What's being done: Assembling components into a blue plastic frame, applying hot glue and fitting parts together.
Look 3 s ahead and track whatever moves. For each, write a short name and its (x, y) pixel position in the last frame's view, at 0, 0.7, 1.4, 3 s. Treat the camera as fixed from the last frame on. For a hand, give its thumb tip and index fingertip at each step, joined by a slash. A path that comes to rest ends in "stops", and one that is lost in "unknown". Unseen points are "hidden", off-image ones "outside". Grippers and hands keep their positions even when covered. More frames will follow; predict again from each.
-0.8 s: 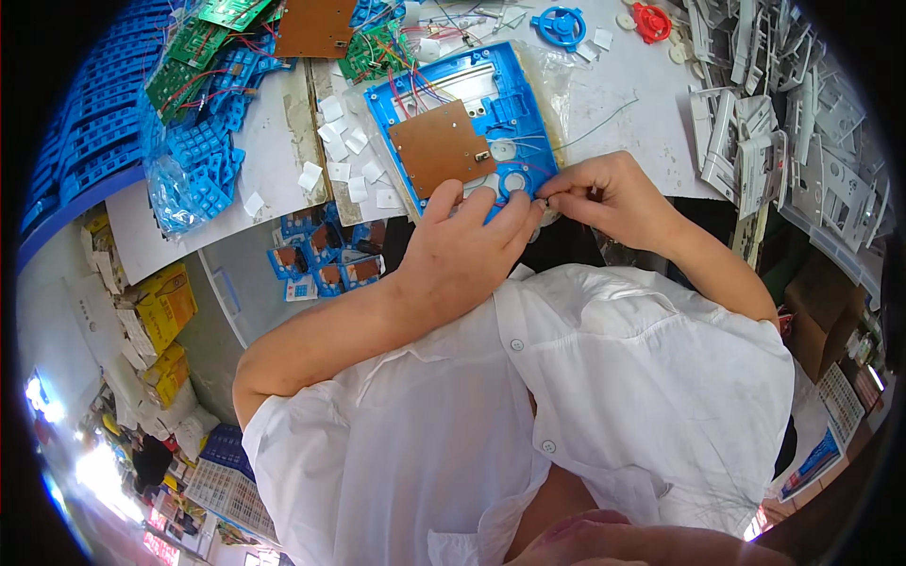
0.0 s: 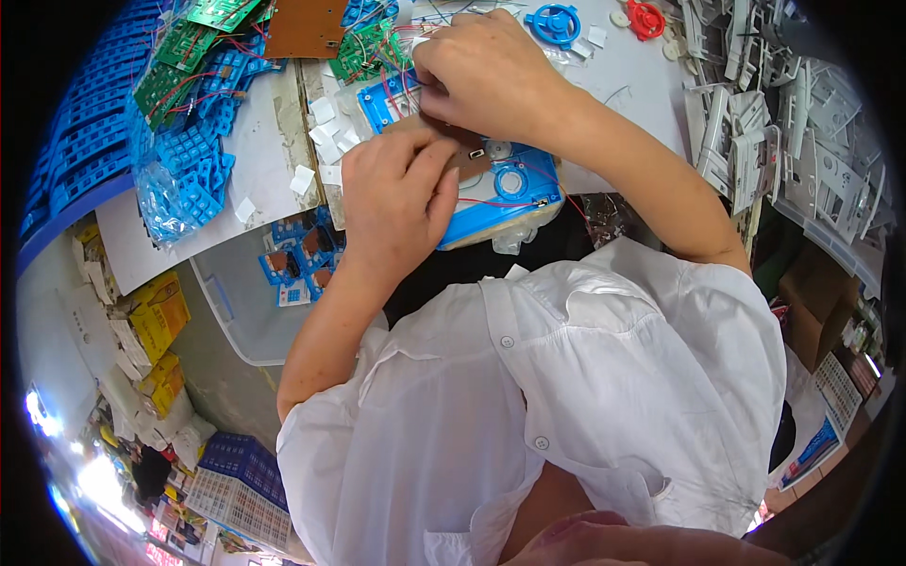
thin red wire: (495, 202) (495, 202) (529, 168) (512, 208)
left hand: (448, 175)/(446, 142) (461, 193)/(466, 148) (512, 242)/(538, 208) (483, 245)/(489, 199)
right hand: (436, 87)/(443, 73) (528, 149)/(513, 122) (549, 205)/(562, 191) (513, 91)/(504, 72)

